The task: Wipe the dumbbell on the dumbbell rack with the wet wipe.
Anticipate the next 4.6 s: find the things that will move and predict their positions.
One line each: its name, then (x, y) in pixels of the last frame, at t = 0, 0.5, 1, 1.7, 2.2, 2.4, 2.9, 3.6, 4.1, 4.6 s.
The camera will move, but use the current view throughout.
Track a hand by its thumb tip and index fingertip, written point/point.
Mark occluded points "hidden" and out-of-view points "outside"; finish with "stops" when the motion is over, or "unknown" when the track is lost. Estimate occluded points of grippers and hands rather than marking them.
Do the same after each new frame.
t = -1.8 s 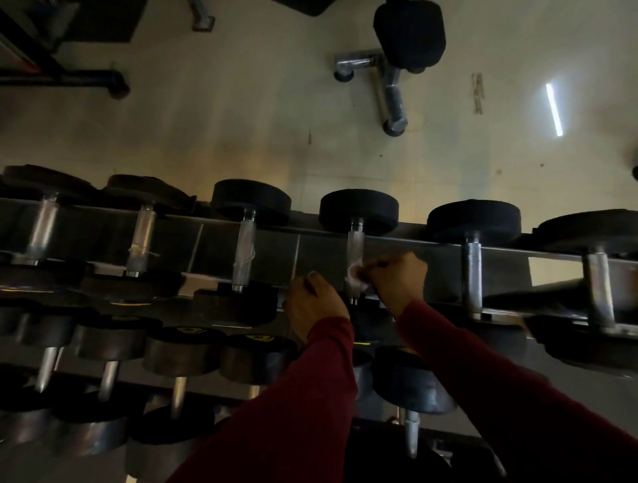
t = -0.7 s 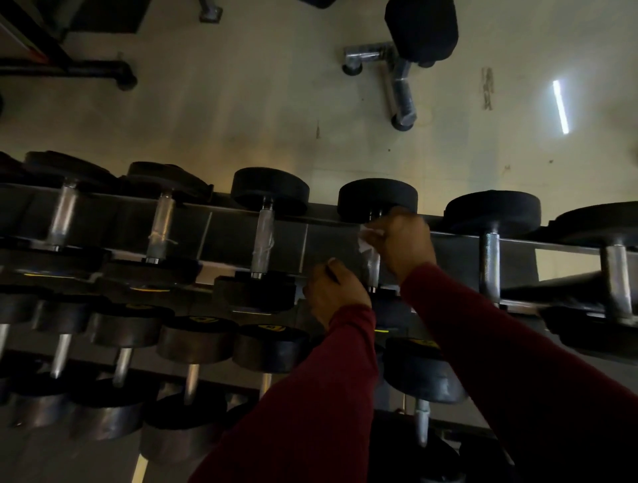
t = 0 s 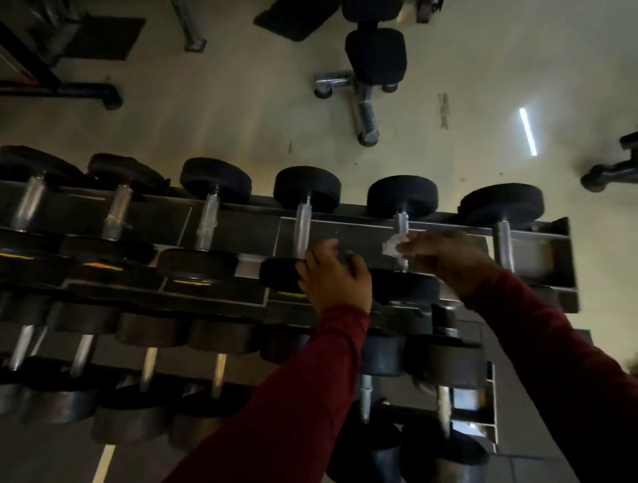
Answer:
white wet wipe: (395, 246) (410, 267) (403, 267) (396, 265) (390, 265) (398, 247) (407, 219) (399, 215) (398, 215) (408, 217)
left hand: (350, 256)/(337, 245) (356, 266)/(351, 274) (353, 264)/(349, 272) (351, 264)/(347, 272) (352, 263)/(349, 269) (354, 265)/(352, 269) (354, 264)/(353, 268) (355, 261)/(354, 264) (358, 260)/(359, 262) (355, 266)/(355, 266)
right hand: (402, 251)/(396, 244) (418, 260)/(416, 261) (414, 260)/(417, 266) (389, 247)/(394, 250) (393, 261)/(402, 260) (403, 247)/(410, 249) (409, 225)/(413, 223) (407, 211)/(410, 215) (409, 209)/(403, 209) (413, 222)/(413, 214)

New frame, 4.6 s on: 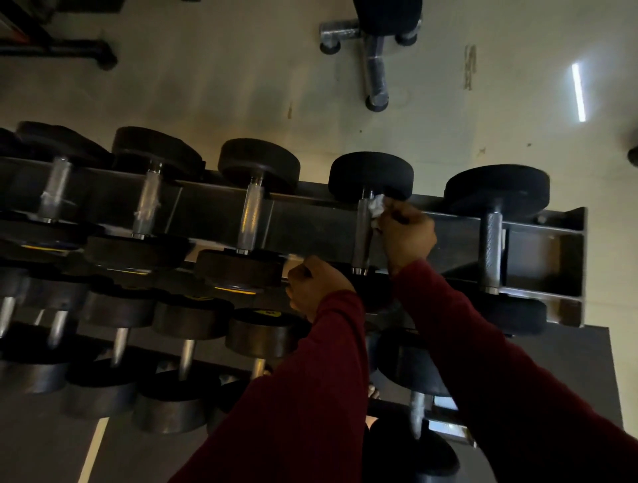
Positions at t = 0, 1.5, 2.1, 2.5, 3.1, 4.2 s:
white wet wipe: (376, 205) (365, 206) (430, 244) (442, 245) (448, 247) (371, 236)
left hand: (304, 263)/(308, 262) (306, 260)/(308, 262) (405, 313)/(385, 279) (398, 292)/(398, 282) (371, 315)/(381, 274) (315, 236)/(321, 246)
right hand: (382, 212)/(382, 202) (352, 241)/(356, 240) (433, 254)/(430, 235) (443, 255)/(441, 232) (448, 252)/(452, 230) (365, 248)/(376, 234)

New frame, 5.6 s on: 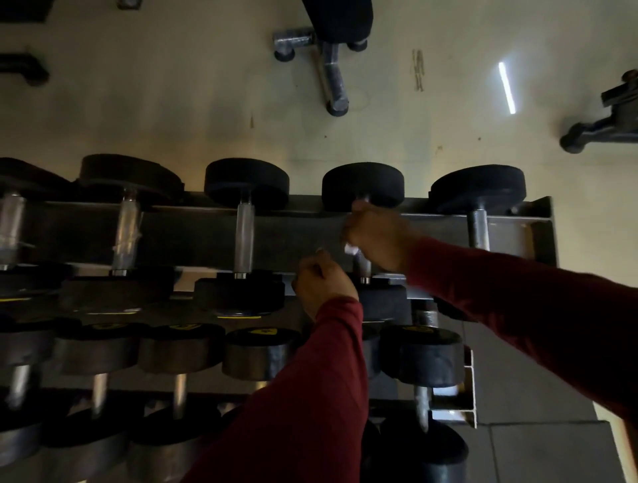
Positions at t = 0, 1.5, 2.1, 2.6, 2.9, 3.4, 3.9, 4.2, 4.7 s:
white wet wipe: (351, 248) (478, 270) (484, 276) (483, 271) (484, 266) (492, 212) (484, 214) (481, 213) (467, 211)
left hand: (317, 250)/(326, 255) (453, 256)/(434, 261) (450, 260)/(438, 260) (446, 260)/(432, 263) (453, 258)/(430, 264) (444, 258)/(445, 263) (455, 257)/(452, 262) (459, 256)/(458, 263) (450, 256)/(444, 261)
right hand: (363, 241)/(357, 245) (488, 264)/(485, 264) (490, 272)/(493, 267) (482, 267)/(495, 263) (479, 265)/(491, 262) (495, 202)/(503, 209) (487, 207)/(493, 214) (490, 209)/(483, 203) (466, 227)/(460, 220)

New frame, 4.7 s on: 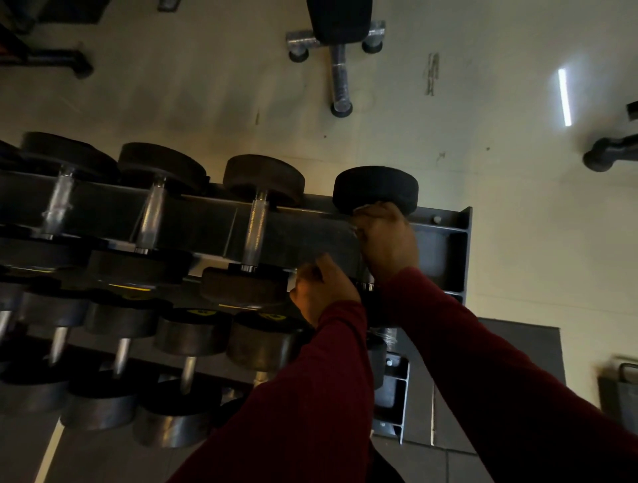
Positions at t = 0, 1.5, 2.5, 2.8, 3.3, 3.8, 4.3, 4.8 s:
white wet wipe: (359, 212) (378, 222) (362, 249) (362, 233) (354, 265) (454, 253) (478, 256) (434, 243)
left hand: (319, 254)/(323, 259) (323, 254)/(328, 264) (324, 251)/(331, 260) (322, 253)/(327, 261) (319, 252)/(328, 258) (390, 323)/(392, 294) (398, 308)/(403, 291) (392, 328)/(398, 285)
right hand: (356, 229)/(353, 221) (379, 224)/(381, 230) (365, 247)/(365, 247) (369, 233)/(367, 232) (359, 253)/(356, 254) (458, 256)/(458, 254) (493, 256)/(481, 253) (443, 240)/(438, 232)

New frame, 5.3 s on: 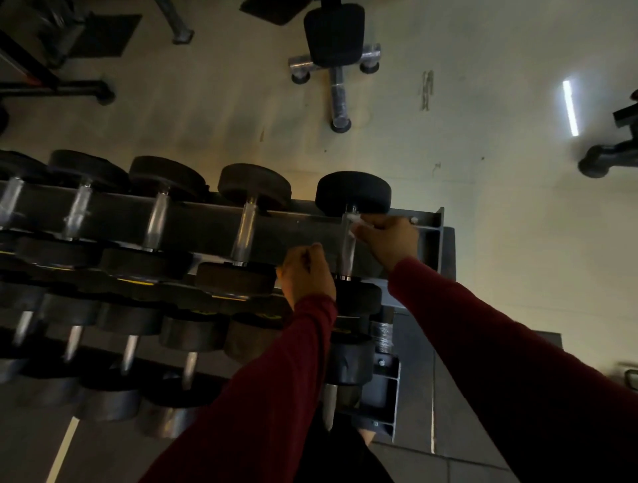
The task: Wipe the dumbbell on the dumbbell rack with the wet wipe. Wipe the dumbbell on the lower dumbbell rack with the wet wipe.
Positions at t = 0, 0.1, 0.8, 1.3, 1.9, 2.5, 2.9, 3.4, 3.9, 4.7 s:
white wet wipe: (354, 220) (350, 220) (344, 234) (335, 256) (278, 276) outside outside outside outside outside
left hand: (316, 243)/(320, 250) (314, 245)/(320, 251) (308, 250)/(316, 251) (309, 249)/(315, 247) (223, 295)/(230, 288) outside outside outside outside outside
right hand: (357, 226)/(360, 223) (352, 222)/(355, 221) (352, 242)/(346, 238) (339, 257)/(334, 251) (283, 267)/(272, 277) outside outside outside outside outside

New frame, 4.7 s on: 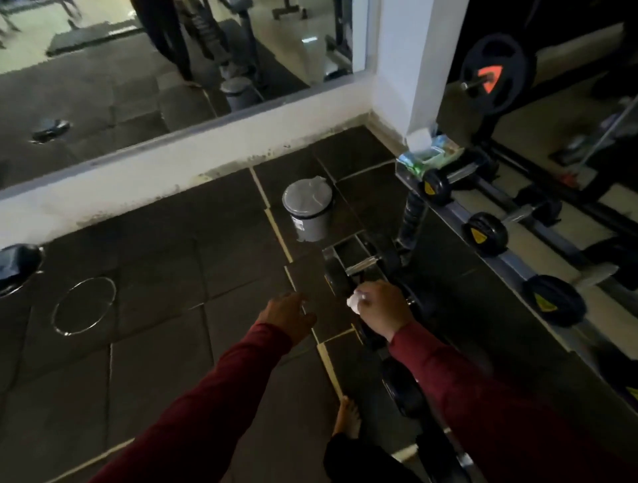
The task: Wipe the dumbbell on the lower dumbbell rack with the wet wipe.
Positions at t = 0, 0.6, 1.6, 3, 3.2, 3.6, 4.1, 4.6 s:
white wet wipe: (355, 301) (356, 250) (351, 277) (345, 263) (345, 262) (345, 262) (370, 252) (373, 258)
left hand: (313, 315)/(308, 302) (325, 242)/(324, 245) (335, 249)/(337, 258) (336, 250)/(337, 259) (335, 247)/(337, 259) (335, 250)/(337, 259) stops
right hand: (362, 303)/(354, 305) (359, 251)/(358, 251) (350, 274)/(353, 277) (345, 261)/(349, 264) (345, 261)/(349, 264) (347, 262)/(349, 263) (373, 254)/(374, 255) (373, 257)/(372, 257)

